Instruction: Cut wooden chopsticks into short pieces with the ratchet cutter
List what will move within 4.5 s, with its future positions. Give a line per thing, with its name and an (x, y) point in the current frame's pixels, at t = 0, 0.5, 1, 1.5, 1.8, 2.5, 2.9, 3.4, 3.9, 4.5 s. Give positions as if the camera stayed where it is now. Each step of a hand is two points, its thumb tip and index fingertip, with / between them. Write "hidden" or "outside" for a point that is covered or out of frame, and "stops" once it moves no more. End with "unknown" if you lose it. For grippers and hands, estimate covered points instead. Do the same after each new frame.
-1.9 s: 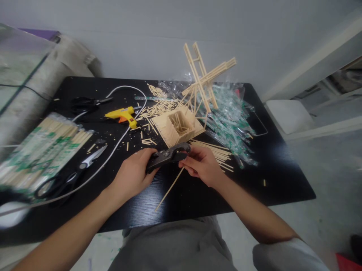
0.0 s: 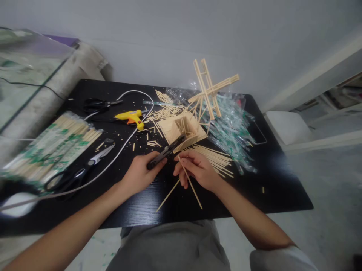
black ratchet cutter: (166, 152) (170, 157) (171, 157) (171, 158) (170, 158) (170, 158) (166, 152) (162, 147) (168, 152) (169, 153)
wooden chopstick: (190, 182) (195, 178) (196, 178) (197, 178) (196, 178) (197, 178) (195, 176) (193, 177) (201, 200) hidden
left hand: (165, 161)/(163, 165) (154, 164)/(158, 152) (154, 164)/(158, 154) (154, 164)/(158, 153) (154, 164)/(155, 161) (154, 164)/(157, 156) (163, 161)/(159, 166) (168, 163)/(160, 169) (172, 172)/(161, 172) (172, 170)/(162, 172)
right hand: (181, 159)/(176, 161) (185, 157)/(185, 160) (185, 157)/(186, 161) (185, 157)/(186, 161) (185, 156)/(187, 161) (185, 158)/(186, 162) (185, 157)/(183, 159) (203, 148)/(205, 146) (203, 165)/(203, 161) (190, 169)/(188, 168)

